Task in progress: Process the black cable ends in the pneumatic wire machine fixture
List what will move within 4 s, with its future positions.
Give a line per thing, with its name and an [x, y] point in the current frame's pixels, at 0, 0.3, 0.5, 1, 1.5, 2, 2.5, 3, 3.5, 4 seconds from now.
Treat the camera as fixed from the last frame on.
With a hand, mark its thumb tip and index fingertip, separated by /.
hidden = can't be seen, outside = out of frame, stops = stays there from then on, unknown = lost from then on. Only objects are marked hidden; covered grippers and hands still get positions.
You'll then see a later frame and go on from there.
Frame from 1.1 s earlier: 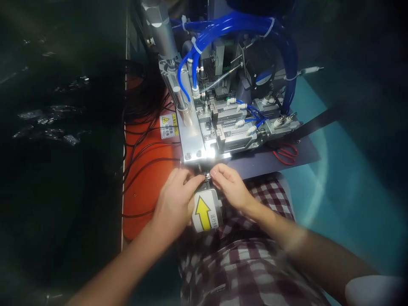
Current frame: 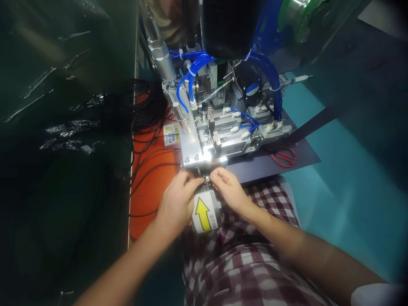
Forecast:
black cable with stripped end: [143, 215] [144, 214] [146, 212] [147, 210] [145, 211] [171, 197] [133, 201] [129, 188] outside outside
left hand: [192, 188]/[203, 182] [192, 187]/[203, 182] [191, 187]/[202, 182] [191, 187]/[202, 181] [190, 188]/[201, 181] [171, 199]/[179, 192] [158, 205]/[173, 186] [168, 157]/[175, 154] [76, 261]/[80, 256] [18, 284]/[59, 256]
right hand: [211, 173]/[216, 183] [217, 173]/[217, 183] [212, 176]/[215, 183] [213, 179]/[213, 181] [210, 172]/[213, 181] [208, 173]/[214, 182] [215, 172]/[216, 182] [247, 210]/[247, 218] unknown

